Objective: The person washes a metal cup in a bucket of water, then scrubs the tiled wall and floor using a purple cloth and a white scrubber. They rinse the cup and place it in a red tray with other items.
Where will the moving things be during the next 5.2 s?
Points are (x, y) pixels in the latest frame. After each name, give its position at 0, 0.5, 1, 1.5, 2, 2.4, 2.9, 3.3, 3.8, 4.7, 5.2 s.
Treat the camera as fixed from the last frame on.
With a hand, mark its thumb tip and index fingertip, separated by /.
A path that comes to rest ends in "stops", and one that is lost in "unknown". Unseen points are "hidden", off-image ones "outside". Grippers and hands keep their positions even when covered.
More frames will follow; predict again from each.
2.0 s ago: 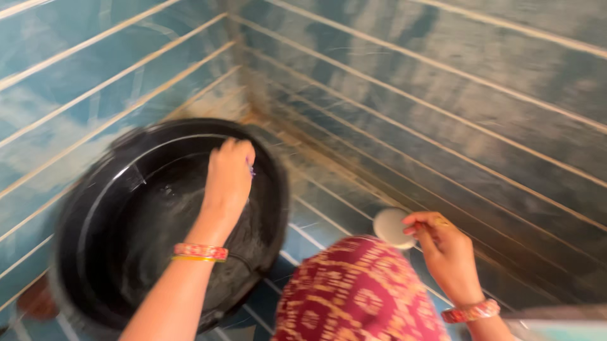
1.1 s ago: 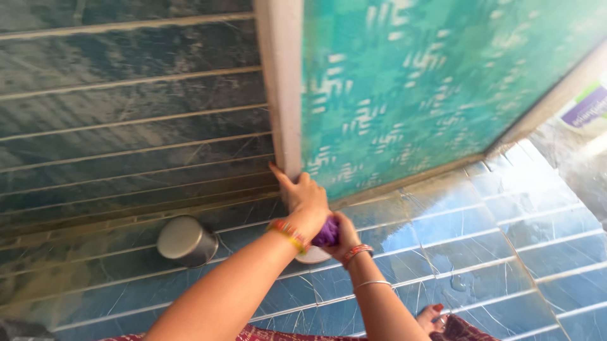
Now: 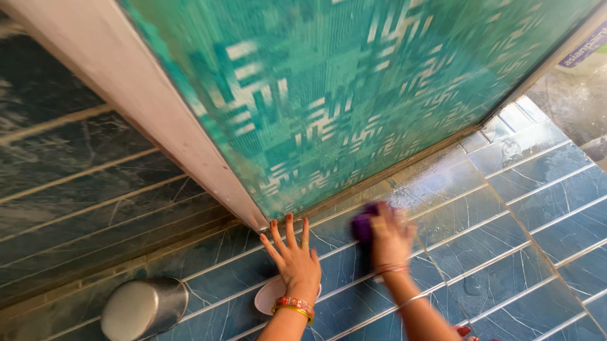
purple cloth: (372, 224) (343, 214) (432, 167) (327, 222) (450, 179) (387, 190) (417, 172) (346, 228) (358, 187) (354, 185) (350, 181)
left hand: (313, 248)/(306, 218) (318, 239)/(304, 212) (321, 243)/(305, 217) (313, 236)/(293, 221) (321, 224)/(293, 210) stops
right hand: (381, 230)/(374, 218) (329, 242)/(338, 209) (434, 171)/(440, 152) (321, 248)/(320, 221) (443, 184)/(456, 164) (385, 210)/(390, 186) (413, 184)/(415, 171) (353, 247)/(343, 224) (347, 195)/(365, 181) (353, 179)/(354, 177) (351, 179)/(351, 177)

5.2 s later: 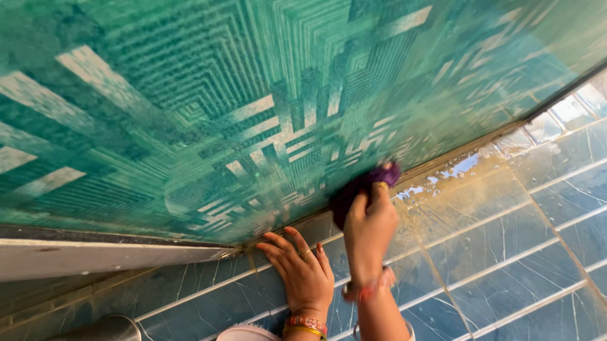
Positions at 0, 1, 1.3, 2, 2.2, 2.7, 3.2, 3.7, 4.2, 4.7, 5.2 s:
purple cloth: (363, 189) (379, 159) (373, 181) (376, 176) (383, 155) (390, 149) (394, 145) (352, 185) (367, 184) (391, 188) (333, 224)
left hand: (319, 243)/(287, 224) (317, 244)/(286, 227) (318, 244)/(286, 226) (318, 244)/(285, 226) (316, 244)/(284, 225) (317, 243)/(284, 225) (317, 243)/(285, 225) (317, 244)/(285, 226) (317, 244)/(285, 226) (318, 243)/(284, 225) (301, 246)/(280, 224)
right hand: (364, 186)/(364, 184) (368, 181)/(384, 148) (375, 181)/(394, 156) (378, 176)/(382, 174) (378, 170)/(383, 156) (405, 153)/(417, 134) (411, 152)/(406, 159) (369, 198)/(373, 179) (369, 198)/(379, 161) (379, 200)/(402, 175) (309, 246)/(313, 224)

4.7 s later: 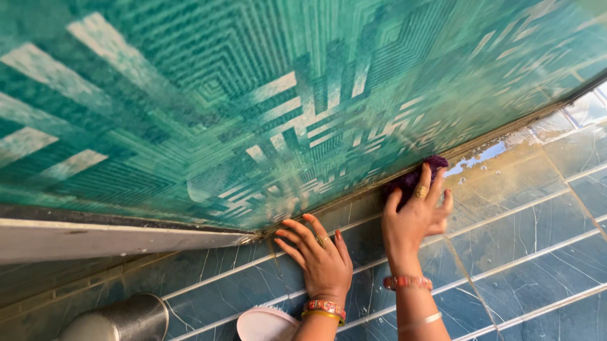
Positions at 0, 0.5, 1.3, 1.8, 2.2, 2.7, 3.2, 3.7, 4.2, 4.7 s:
purple cloth: (414, 180) (354, 215) (438, 193) (468, 194) (364, 231) (564, 188) (372, 246) (448, 183) (514, 192) (372, 234)
left hand: (338, 234)/(304, 215) (320, 237)/(300, 214) (336, 233)/(302, 216) (332, 236)/(300, 217) (329, 234)/(303, 214) (331, 238)/(303, 219) stops
right hand: (402, 193)/(427, 167) (330, 237)/(334, 215) (427, 195)/(443, 177) (472, 206)/(473, 181) (368, 245)/(368, 219) (543, 186)/(574, 189) (374, 275)/(365, 248) (434, 199)/(436, 186) (487, 200)/(497, 186) (360, 265)/(358, 237)

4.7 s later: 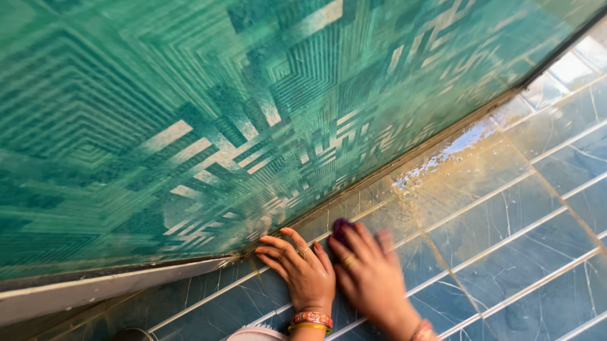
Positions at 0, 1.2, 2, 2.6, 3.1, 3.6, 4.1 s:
purple cloth: (347, 233) (421, 203) (421, 197) (408, 235) (431, 174) (418, 252) (516, 218)
white oval scrub brush: (258, 335) (258, 335) (258, 335) (258, 335) (258, 335) (258, 335) outside
right hand: (339, 266)/(334, 238) (403, 198)/(414, 191) (418, 196)/(415, 194) (408, 234)/(400, 234) (428, 171)/(428, 170) (371, 265)/(386, 245) outside/(316, 334)

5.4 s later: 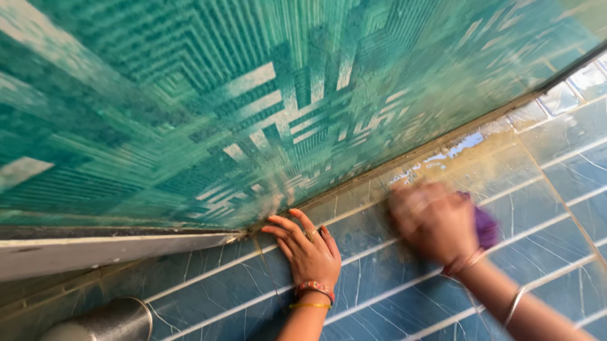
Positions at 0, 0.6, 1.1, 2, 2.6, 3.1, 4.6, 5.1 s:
white oval scrub brush: (417, 204) (466, 171) (439, 186) (402, 231) (464, 177) (428, 193) (438, 165) (416, 189)
right hand: (407, 216)/(400, 191) (445, 169)/(456, 167) (448, 175)/(453, 191) (412, 244)/(395, 230) (449, 181)/(459, 166) (417, 194)/(426, 191) (453, 191)/(424, 164) (436, 212)/(397, 195)

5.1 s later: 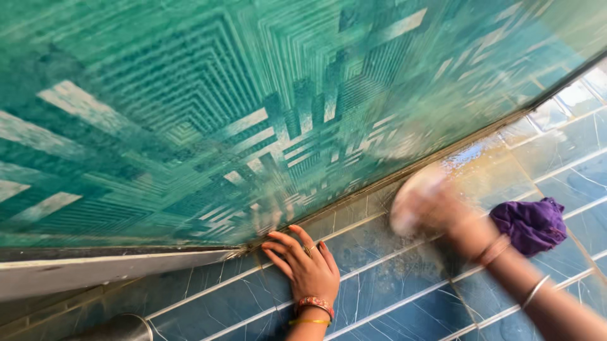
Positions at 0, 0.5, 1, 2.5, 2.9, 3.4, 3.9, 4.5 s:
white oval scrub brush: (419, 199) (393, 249) (423, 208) (448, 173) (460, 172) (497, 145) (513, 143) (541, 126)
left hand: (320, 241)/(290, 224) (323, 239)/(291, 221) (324, 239)/(293, 220) (320, 242)/(288, 223) (383, 233)/(389, 199) (386, 228)/(395, 195) (383, 235)/(393, 205) (378, 239)/(387, 207)
right hand: (439, 222)/(400, 204) (418, 264)/(394, 254) (429, 236)/(406, 218) (414, 177)/(474, 156) (424, 182)/(475, 156) (500, 142)/(526, 130) (485, 149)/(521, 135) (526, 120)/(567, 106)

